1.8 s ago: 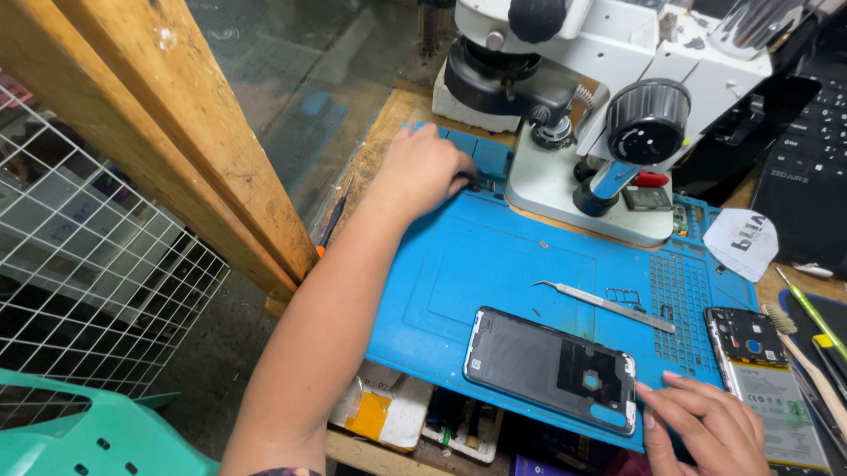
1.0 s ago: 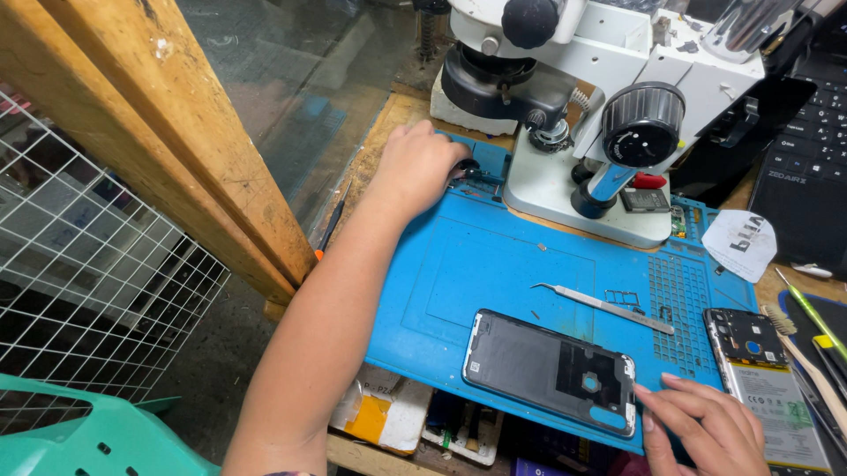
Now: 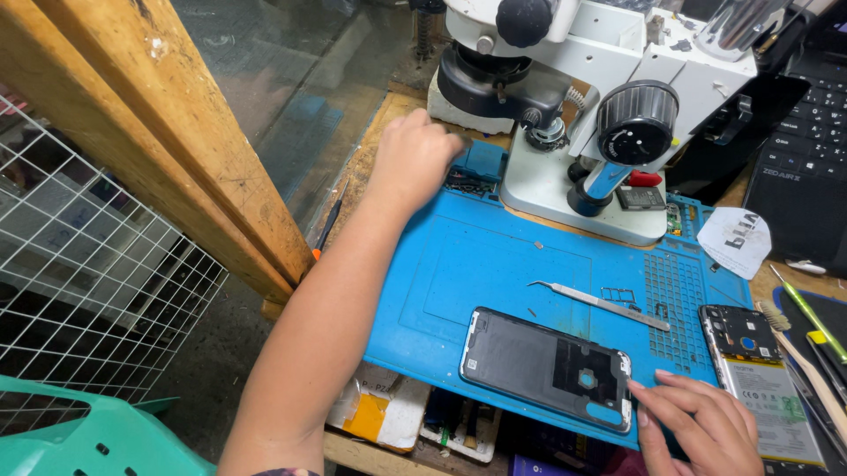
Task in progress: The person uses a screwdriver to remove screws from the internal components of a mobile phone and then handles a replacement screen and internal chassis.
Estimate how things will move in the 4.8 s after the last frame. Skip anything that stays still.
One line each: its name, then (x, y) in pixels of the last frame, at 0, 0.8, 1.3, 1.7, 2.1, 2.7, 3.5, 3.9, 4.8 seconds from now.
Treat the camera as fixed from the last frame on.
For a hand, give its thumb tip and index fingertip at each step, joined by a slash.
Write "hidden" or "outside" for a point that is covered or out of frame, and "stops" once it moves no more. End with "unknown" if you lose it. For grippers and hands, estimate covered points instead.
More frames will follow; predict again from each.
blue compartment lid: (484, 159) (484, 159) (491, 144) (497, 132) stops
blue compartment lid: (459, 155) (459, 155) (459, 155) (459, 155) (459, 155) (459, 149) (458, 127) (456, 150) (456, 150)
blue compartment lid: hidden hidden hidden hidden hidden hidden hidden (428, 142) (434, 112)
left hand: (463, 161)/(463, 153) (473, 173)/(465, 161) (487, 148)/(484, 140) (480, 131)/(495, 121) (449, 177)/(453, 144) (440, 166)/(449, 143) (427, 124)/(432, 119) (408, 134)/(421, 129) (408, 120)/(432, 86)

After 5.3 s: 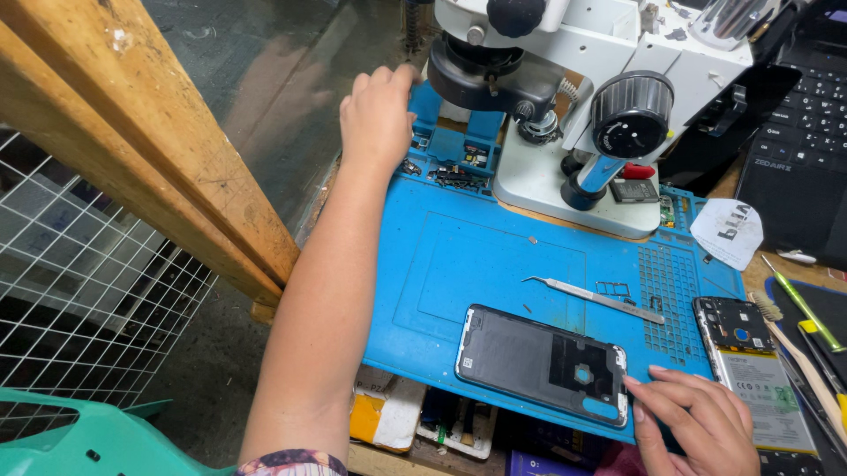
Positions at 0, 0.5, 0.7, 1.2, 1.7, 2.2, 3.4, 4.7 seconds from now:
left hand: (407, 115)/(416, 94) (408, 125)/(407, 126) (408, 129)/(411, 132) (403, 126)/(406, 128) (402, 126)/(403, 125) stops

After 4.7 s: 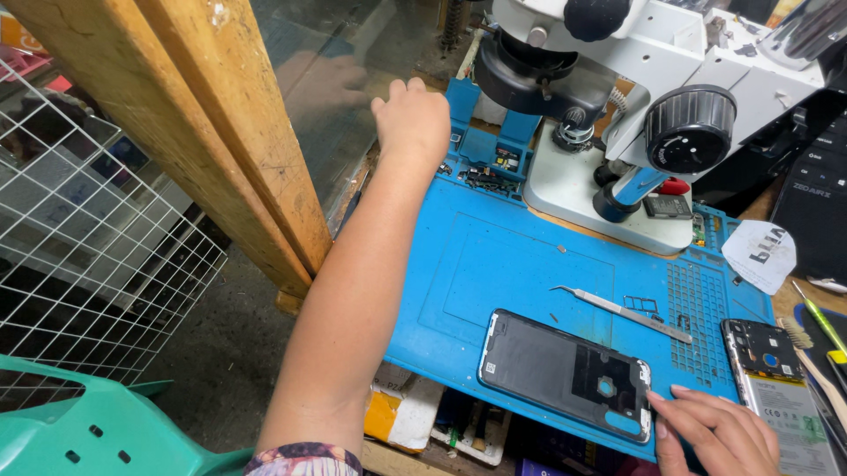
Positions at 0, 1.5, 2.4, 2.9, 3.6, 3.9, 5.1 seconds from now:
blue compartment lid: (462, 100) (462, 100) (462, 100) (462, 100) (462, 100) (462, 100) (454, 132)
left hand: (430, 122)/(431, 119) (432, 120)/(431, 120) (447, 141)/(445, 132) (440, 129)/(452, 128) (427, 118)/(426, 115) (425, 121)/(422, 119) (437, 98)/(450, 101)

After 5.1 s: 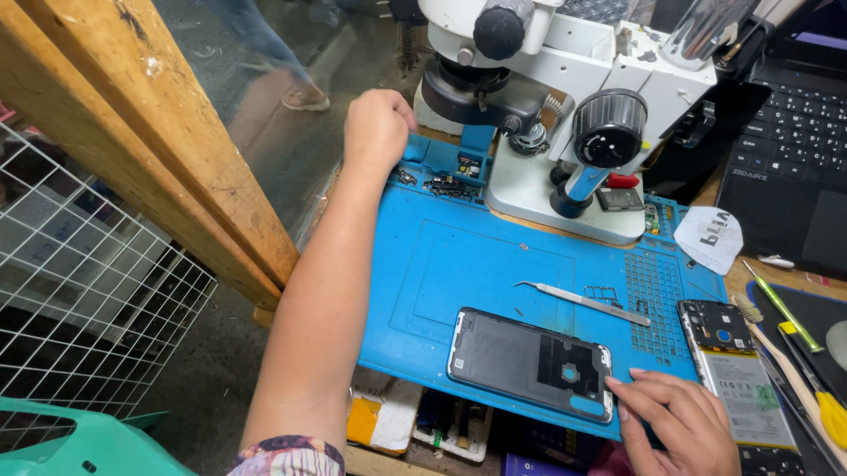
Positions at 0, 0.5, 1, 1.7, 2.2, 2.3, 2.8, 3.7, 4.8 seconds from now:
white foam parts box: (437, 115) (437, 115) (443, 112) (465, 125) (456, 128) (459, 130) (455, 138) (440, 159) (440, 159)
left hand: (396, 117)/(409, 118) (417, 129)/(418, 97) (423, 120)/(423, 93) (442, 123)/(434, 86) (427, 118)/(418, 95) (427, 124)/(419, 104) (428, 151)/(415, 131) (406, 199)/(394, 165) (532, 303)/(532, 300)

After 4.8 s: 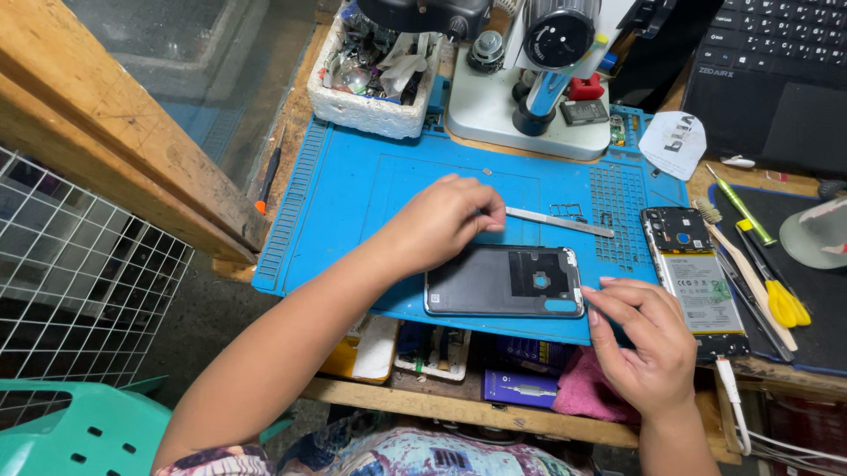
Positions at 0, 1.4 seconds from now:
left hand: (492, 224)/(493, 222) (534, 258)/(532, 263)
right hand: (593, 309)/(590, 293) (546, 271)/(549, 266)

